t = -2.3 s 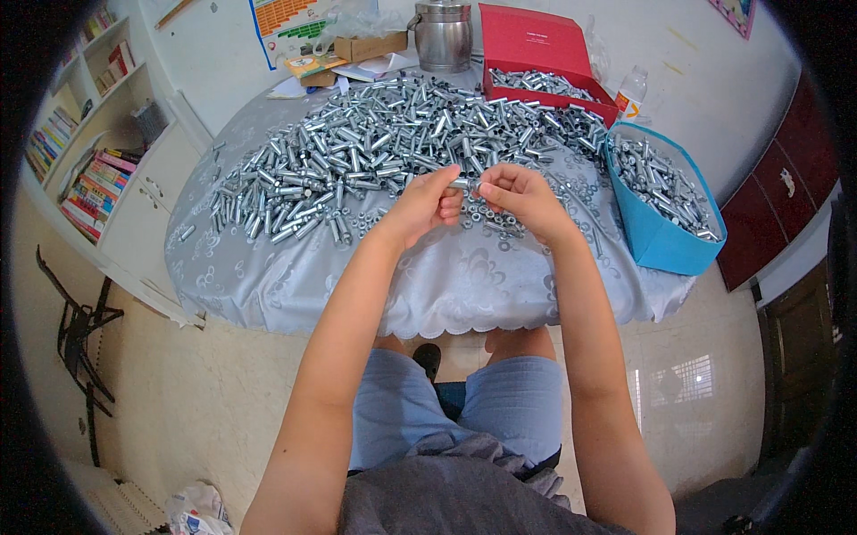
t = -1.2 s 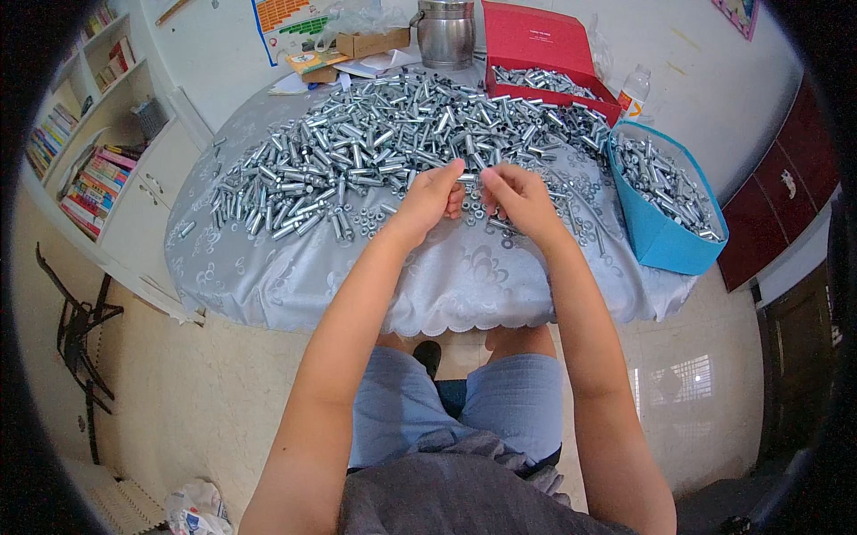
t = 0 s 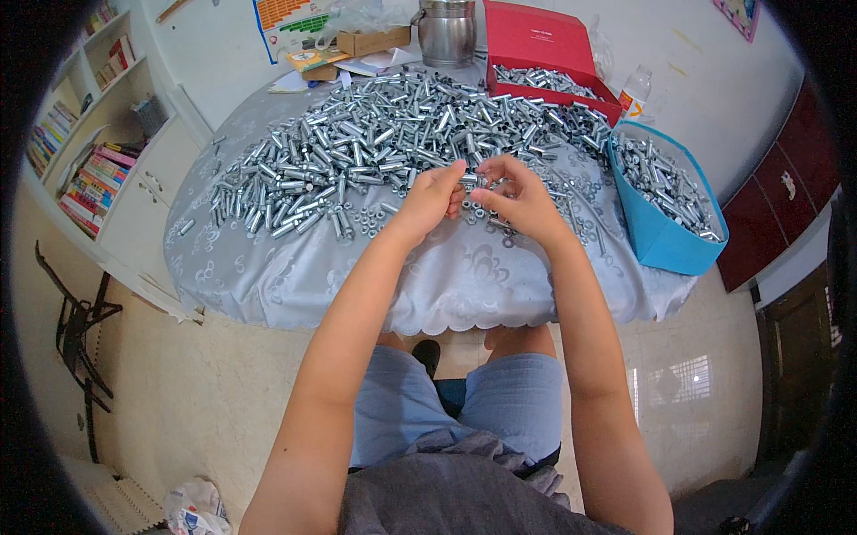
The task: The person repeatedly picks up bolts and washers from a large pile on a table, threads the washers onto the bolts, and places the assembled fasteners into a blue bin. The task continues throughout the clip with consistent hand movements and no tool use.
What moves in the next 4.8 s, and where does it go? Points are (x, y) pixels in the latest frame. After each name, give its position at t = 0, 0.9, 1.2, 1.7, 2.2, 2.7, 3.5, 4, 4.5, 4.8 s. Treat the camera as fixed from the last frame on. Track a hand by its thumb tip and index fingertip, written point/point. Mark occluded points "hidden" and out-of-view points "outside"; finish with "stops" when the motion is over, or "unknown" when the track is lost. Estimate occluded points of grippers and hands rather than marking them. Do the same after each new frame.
silver expansion bolt with sleeve: (469, 178) (466, 178) (477, 191) (472, 183) (485, 191) (480, 181) hidden hidden hidden hidden
left hand: (463, 161)/(457, 192) (461, 161)/(455, 189) (474, 170)/(468, 199) (469, 165)/(464, 193) (481, 181)/(471, 204) (474, 167)/(471, 194) (383, 126)/(410, 151) (440, 166)/(441, 153) (445, 187)/(445, 170) (448, 186)/(446, 170)
right hand: (477, 190)/(481, 180) (481, 183)/(487, 196) (478, 185)/(481, 196) (478, 195)/(480, 203) (488, 175)/(496, 212) (489, 173)/(501, 199) (530, 143)/(528, 169) (532, 146)/(525, 167) (499, 223)/(501, 213) (502, 225)/(502, 217)

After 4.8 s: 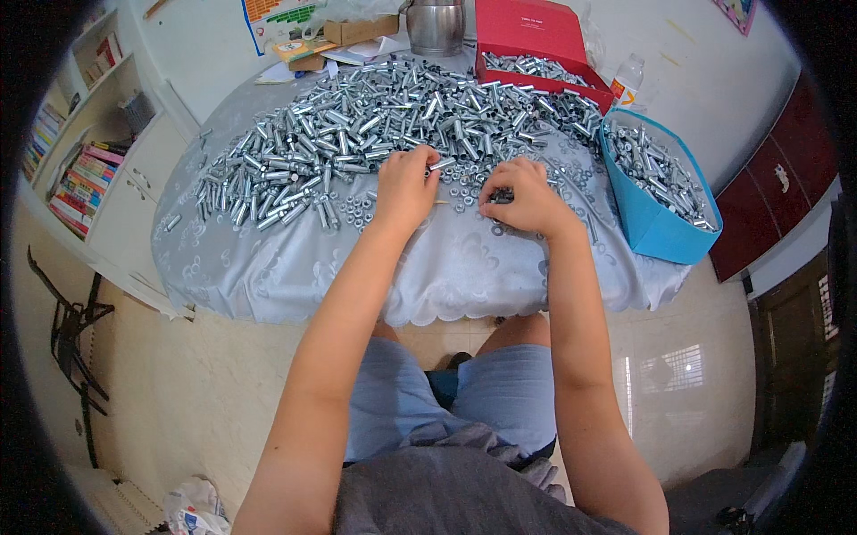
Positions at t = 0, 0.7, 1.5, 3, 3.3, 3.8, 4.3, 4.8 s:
silver metal sleeve: (442, 163) (462, 164) (473, 163) (423, 147) (423, 145) (441, 158) (452, 166) (454, 169)
silver threaded bolt: (493, 197) (483, 160) (496, 153) (438, 150) (437, 145) (454, 160) (464, 167) (467, 171)
small silver washer: hidden hidden hidden hidden (474, 214) (472, 175) stops
left hand: (436, 174)/(434, 158) (456, 175)/(452, 160) (464, 175)/(457, 164) (411, 132)/(416, 164) (411, 131)/(417, 163) (433, 138)/(431, 173) (444, 148)/(440, 179) (451, 147)/(444, 180)
right hand: (491, 214)/(492, 205) (497, 150)/(497, 139) (509, 142)/(512, 133) (480, 195)/(480, 183) (484, 224)/(481, 208) (476, 178)/(478, 173) (475, 167)/(477, 162) (475, 173)/(479, 176)

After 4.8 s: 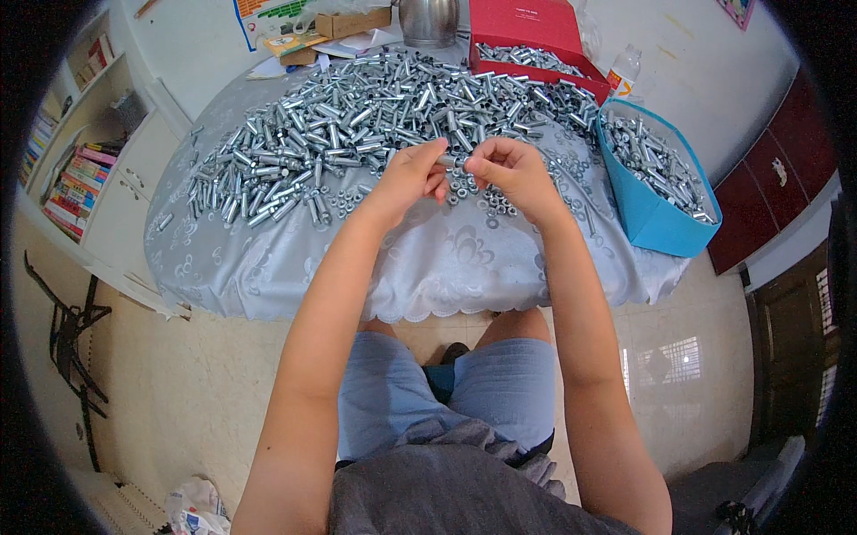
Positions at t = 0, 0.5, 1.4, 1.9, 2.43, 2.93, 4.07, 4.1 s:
silver metal sleeve: (446, 160) (443, 155) (429, 147) (439, 156) (437, 155) (443, 156) (434, 149) (434, 149)
silver threaded bolt: (459, 162) (455, 157) (443, 147) (454, 158) (452, 156) (457, 157) (447, 150) (447, 151)
left hand: (443, 138)/(437, 171) (435, 135)/(434, 168) (421, 129)/(419, 162) (430, 137)/(430, 167) (432, 135)/(431, 165) (434, 135)/(430, 170) (428, 131)/(424, 163) (428, 131)/(425, 163)
right hand: (468, 164)/(472, 167) (463, 163)/(463, 160) (467, 169)/(467, 160) (466, 160)/(467, 160) (467, 163)/(467, 165) (467, 160)/(471, 160) (462, 207)/(459, 191) (461, 206)/(459, 190)

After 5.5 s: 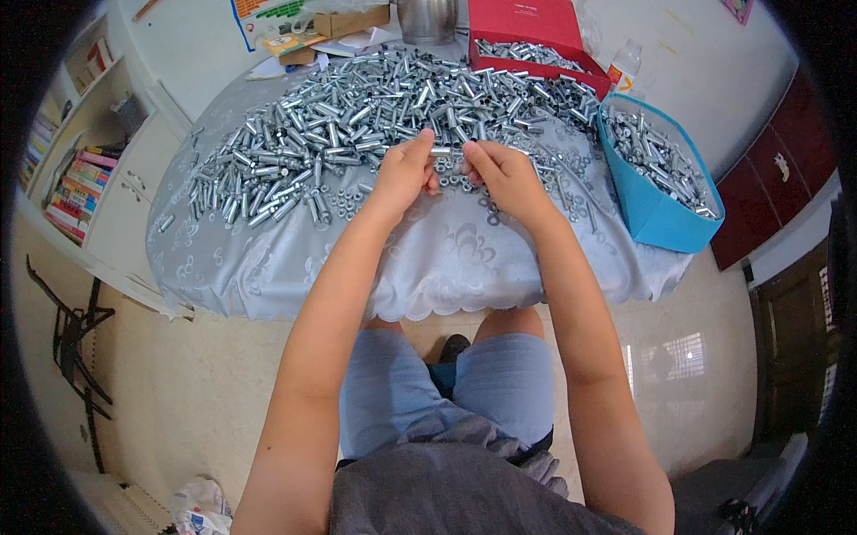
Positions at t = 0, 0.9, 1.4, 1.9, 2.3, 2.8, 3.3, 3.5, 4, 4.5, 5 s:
silver metal sleeve: (439, 151) (423, 141) (423, 142) (434, 150) (440, 155) (437, 152) (439, 153) (439, 153) (438, 154) stops
silver threaded bolt: (454, 151) (437, 141) (437, 142) (449, 151) (453, 156) (451, 152) (451, 156) (452, 154) (451, 157) (453, 157) hidden
silver hex nut: hidden hidden (448, 170) (456, 151) (460, 155) (457, 152) (455, 156) (459, 154) (456, 158) stops
left hand: (433, 129)/(431, 163) (411, 124)/(412, 158) (412, 125)/(413, 159) (427, 131)/(425, 163) (433, 133)/(430, 167) (431, 130)/(431, 165) (431, 131)/(431, 164) (431, 130)/(431, 163) (428, 131)/(433, 165) (431, 131)/(435, 166) (433, 134)/(434, 172)
right hand: (463, 157)/(468, 166) (451, 209)/(449, 194) (454, 176)/(456, 169) (460, 157)/(461, 149) (460, 157)/(463, 162) (453, 171)/(460, 156) (457, 171)/(463, 159) (460, 171)/(463, 155) (458, 170)/(464, 158) (457, 172)/(465, 154) (456, 170)/(464, 168)

